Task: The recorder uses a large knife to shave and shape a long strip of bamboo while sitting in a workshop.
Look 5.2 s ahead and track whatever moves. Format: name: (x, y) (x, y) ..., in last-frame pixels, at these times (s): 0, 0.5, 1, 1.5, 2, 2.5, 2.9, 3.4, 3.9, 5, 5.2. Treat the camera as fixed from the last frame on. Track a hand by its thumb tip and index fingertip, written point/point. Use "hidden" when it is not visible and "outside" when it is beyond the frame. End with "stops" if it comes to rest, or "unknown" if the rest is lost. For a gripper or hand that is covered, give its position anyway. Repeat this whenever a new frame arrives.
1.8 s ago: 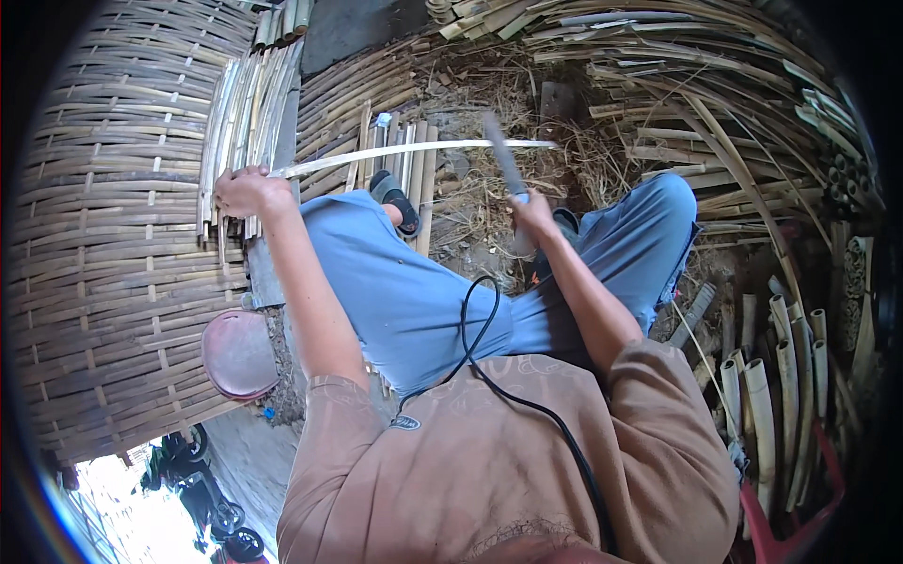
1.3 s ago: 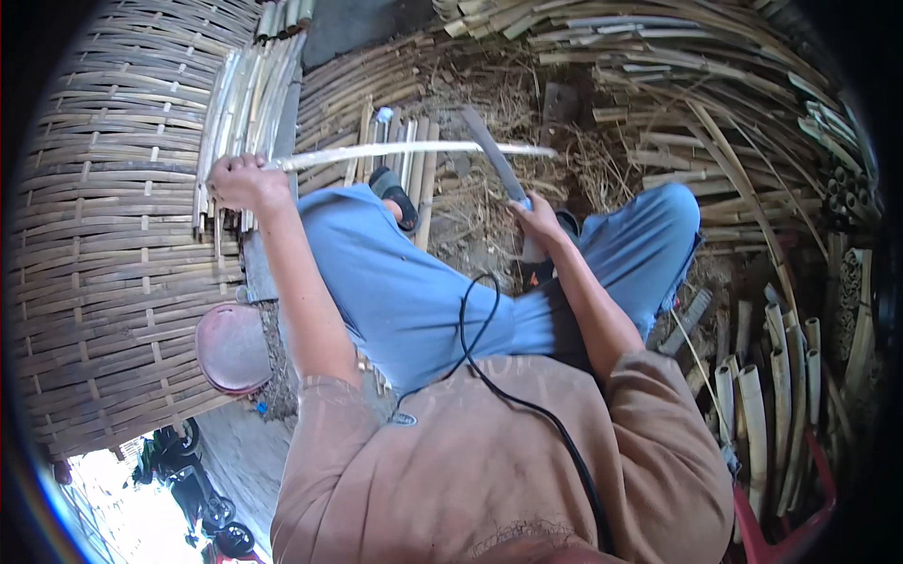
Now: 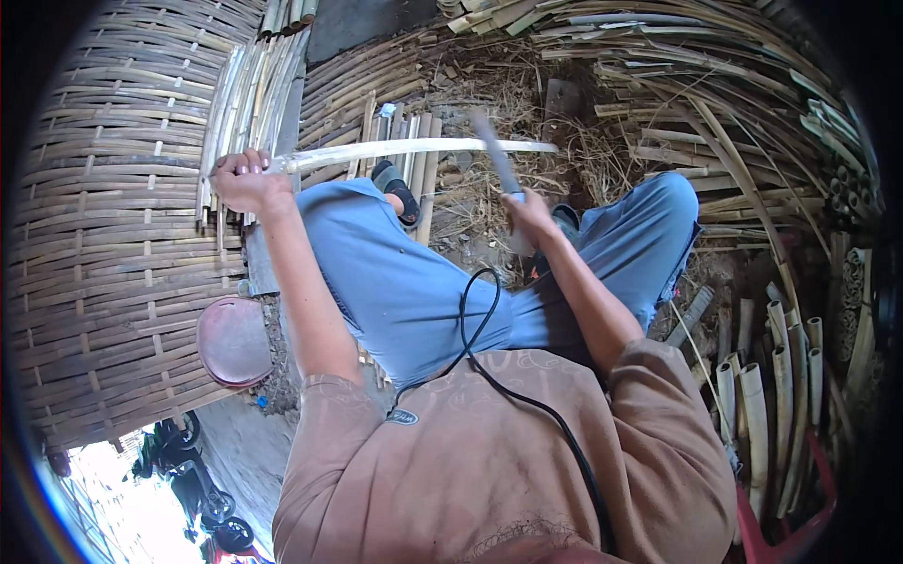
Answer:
long pale bamboo strip: (402, 145) (382, 144) (383, 147) (386, 149) (385, 143) (388, 120) (491, 10) (543, 65) (387, 132) (406, 126) (406, 126)
large knife with gray handle: (502, 166) (477, 157) (527, 165) (496, 158) (521, 158) (474, 81) (555, 16) (634, 73) (539, 192) (534, 180) (530, 174)
left hand: (235, 159)/(230, 166) (239, 152)/(230, 155) (238, 162)/(229, 150) (238, 174)/(230, 157) (236, 169)/(232, 148) (242, 120)/(248, 80) (348, 47)/(330, 14) (380, 112)/(405, 99) (298, 105)/(313, 101) (341, 101)/(355, 106) (338, 104)/(351, 110)
right hand: (502, 195)/(508, 199) (493, 196)/(498, 198) (518, 189)/(522, 196) (509, 196)/(514, 199) (523, 190)/(527, 193) (475, 150)/(488, 138) (512, 74)/(539, 62) (648, 40)/(652, 49) (530, 206)/(537, 208) (521, 202)/(531, 196) (525, 197)/(529, 197)

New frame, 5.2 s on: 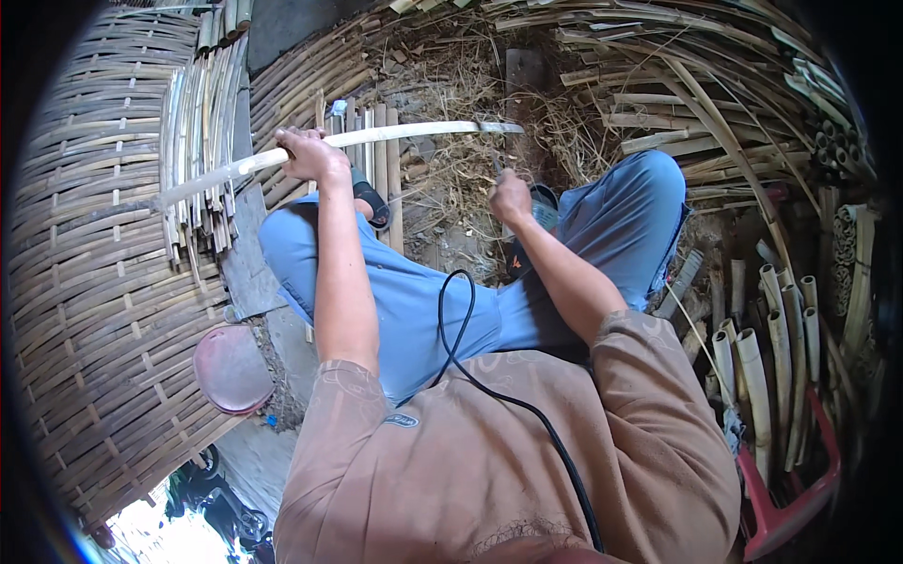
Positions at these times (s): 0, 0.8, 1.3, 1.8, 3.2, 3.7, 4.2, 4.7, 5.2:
long pale bamboo strip: (356, 137) (359, 128) (361, 127) (358, 129) (337, 139) (315, 144) (329, 146) (355, 141) (354, 133)
large knife with gray handle: (498, 159) (523, 163) (485, 155) (464, 140) (507, 147) (374, 150) (399, 155) (477, 168) (461, 149)
left hand: (277, 129)/(292, 132) (280, 118)/(291, 119) (281, 113)/(295, 115) (285, 115)/(303, 116) (289, 112)/(253, 121) (211, 150)/(237, 137) (232, 133)/(252, 132) (232, 101)/(253, 111) (236, 84)/(274, 106)
right hand: (496, 185)/(501, 184) (515, 193)/(522, 190) (495, 183)/(497, 180) (496, 188)/(502, 183) (516, 184)/(523, 178) (456, 245)/(454, 204) (481, 241)/(477, 214) (502, 222)/(508, 207) (497, 221)/(498, 203)

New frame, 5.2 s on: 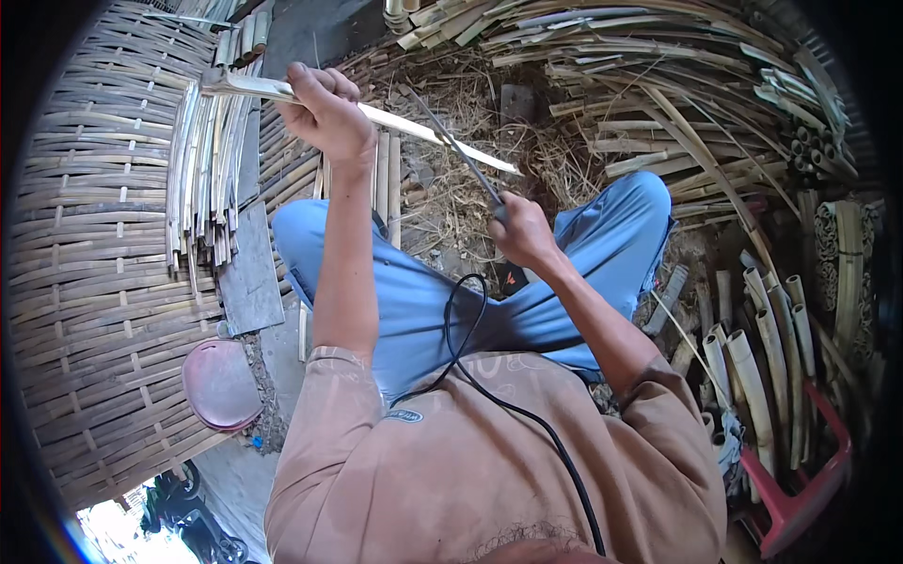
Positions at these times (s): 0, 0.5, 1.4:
long pale bamboo strip: (384, 118) (417, 107) (503, 94)
large knife with gray handle: (463, 157) (470, 136) (524, 136)
left hand: (298, 64)/(322, 90) (343, 30)/(354, 50) outside/(485, 14)
right hand: (493, 220)/(495, 205) (495, 192)/(500, 178) (532, 186)/(535, 176)

